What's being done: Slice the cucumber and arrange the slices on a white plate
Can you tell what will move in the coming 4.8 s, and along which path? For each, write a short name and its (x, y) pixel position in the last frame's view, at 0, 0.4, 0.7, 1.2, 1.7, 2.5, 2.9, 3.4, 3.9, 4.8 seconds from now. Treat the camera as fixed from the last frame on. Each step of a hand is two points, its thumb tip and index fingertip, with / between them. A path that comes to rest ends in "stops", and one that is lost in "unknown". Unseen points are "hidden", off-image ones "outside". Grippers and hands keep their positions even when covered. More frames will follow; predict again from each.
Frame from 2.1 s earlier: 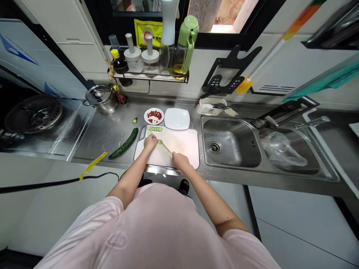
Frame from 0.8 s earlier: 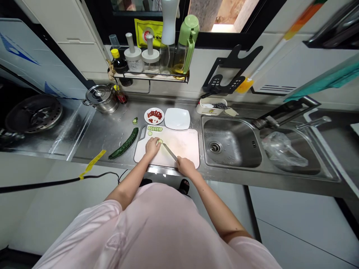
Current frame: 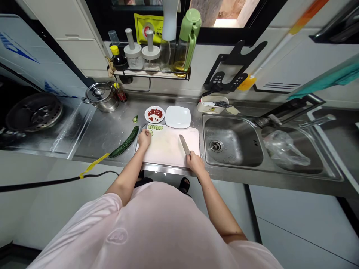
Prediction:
kitchen knife with black handle: (185, 146) (185, 146) (185, 146) (185, 146) (184, 146) (171, 151) (170, 151) stops
cucumber slice: (161, 128) (161, 128) (161, 128) (162, 127) (162, 136) (161, 139) stops
left hand: (149, 134)/(149, 132) (152, 132)/(152, 130) (160, 130)/(161, 126) (161, 129)/(162, 126) (161, 135)/(162, 133) (158, 138)/(159, 136) stops
right hand: (189, 156)/(190, 155) (189, 155)/(189, 156) (189, 155)/(189, 155) (189, 155)/(189, 156) (189, 156)/(189, 155) (177, 159)/(177, 159) (177, 160)/(175, 159) (175, 158)/(173, 157) stops

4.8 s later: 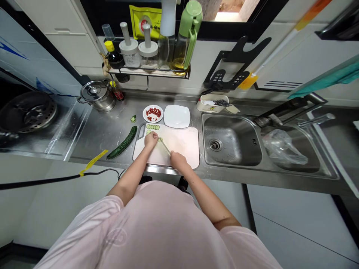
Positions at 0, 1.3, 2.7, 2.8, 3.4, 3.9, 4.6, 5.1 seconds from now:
kitchen knife with black handle: (167, 149) (169, 151) (176, 149) (178, 149) (179, 147) stops
cucumber slice: (160, 140) (160, 140) (161, 140) (161, 140) (157, 138) (149, 134) (149, 134) hidden
left hand: (157, 138)/(157, 136) (157, 138)/(157, 136) (159, 140)/(159, 136) (160, 141)/(160, 137) (155, 138)/(155, 138) (146, 136)/(147, 134) (146, 136)/(147, 135) (158, 130)/(158, 126)
right hand: (173, 158)/(172, 157) (175, 161)/(174, 159) (180, 162)/(182, 154) (181, 161)/(183, 157) (183, 159)/(185, 161) stops

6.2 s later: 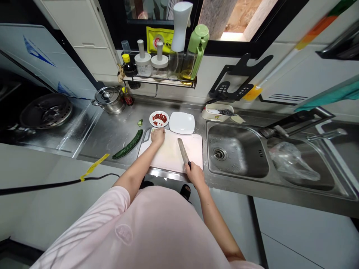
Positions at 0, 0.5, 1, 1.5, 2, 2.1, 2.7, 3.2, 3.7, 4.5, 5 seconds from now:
kitchen knife with black handle: (184, 152) (184, 152) (183, 153) (175, 158) (175, 158) (175, 158) (173, 157) (173, 156) stops
cucumber slice: (164, 132) (166, 144) stops
left hand: (164, 133)/(164, 132) (166, 144)/(165, 143) stops
right hand: (187, 164)/(189, 167) (186, 164)/(189, 167) (186, 165)/(189, 166) (180, 170)/(183, 171) (180, 170)/(182, 172) (179, 171)/(182, 172) (178, 169)/(180, 170) (178, 168)/(180, 169) (178, 165)/(180, 166) stops

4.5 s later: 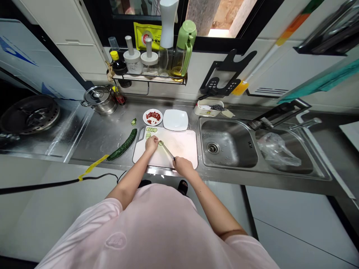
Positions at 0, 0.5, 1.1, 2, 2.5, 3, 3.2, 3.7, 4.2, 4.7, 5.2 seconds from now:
kitchen knife with black handle: (169, 152) (169, 152) (171, 153) (170, 153) (173, 157) (180, 153) (182, 153) stops
cucumber slice: (160, 143) (161, 143) (161, 143) (161, 143) (162, 143) (161, 143) (161, 143) (148, 139) (148, 139) hidden hidden
left hand: (158, 141)/(158, 140) (158, 141)/(158, 140) (157, 142)/(158, 140) (158, 141)/(158, 141) (160, 143)/(159, 141) (160, 144)/(159, 142) (160, 143)/(159, 142) (147, 140)/(147, 138) (146, 141)/(146, 139) (153, 133)/(153, 130) (154, 132)/(155, 129)
right hand: (174, 161)/(176, 162) (175, 160)/(176, 161) (177, 163)/(179, 165) (175, 162)/(177, 163) (179, 167)/(181, 169) (183, 166)/(187, 168) (184, 165)/(188, 167) (184, 164)/(188, 166) stops

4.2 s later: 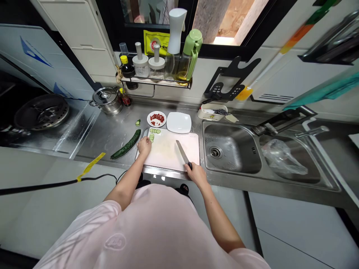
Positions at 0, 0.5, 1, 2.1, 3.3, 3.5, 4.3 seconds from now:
kitchen knife with black handle: (183, 153) (183, 153) (184, 153) (175, 153) (172, 152) stops
cucumber slice: (158, 132) (158, 132) (158, 131) (163, 141) stops
left hand: (149, 141)/(149, 140) (156, 134)/(156, 131) (157, 133)/(159, 130) (159, 140)/(161, 138) stops
right hand: (186, 165)/(190, 168) (186, 164)/(190, 167) (187, 164)/(191, 167) (180, 164)/(183, 167) (177, 163)/(179, 165) (176, 162)/(178, 164) (176, 158)/(177, 161)

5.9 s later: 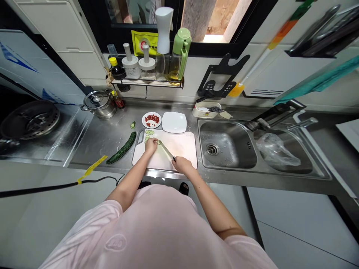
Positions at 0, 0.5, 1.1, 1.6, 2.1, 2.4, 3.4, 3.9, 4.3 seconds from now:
kitchen knife with black handle: (168, 151) (167, 151) (167, 151) (170, 151) (173, 157) (179, 153) stops
cucumber slice: (159, 142) (159, 142) (160, 142) (160, 142) (160, 142) (159, 142) (147, 143) (147, 143) hidden
left hand: (156, 142)/(158, 141) (155, 142)/(158, 140) (155, 142)/(158, 140) (155, 142)/(158, 141) (158, 143)/(159, 140) (158, 143)/(158, 141) (145, 145)/(145, 143) (144, 146)/(145, 145) (148, 138)/(148, 136)
right hand: (173, 161)/(175, 163) (172, 160)/(173, 162) (173, 160)/(175, 161) (176, 161)/(178, 162) (179, 167)/(182, 170) (181, 165)/(184, 169) (180, 164)/(184, 169) (180, 164)/(184, 168) (183, 167)/(184, 167)

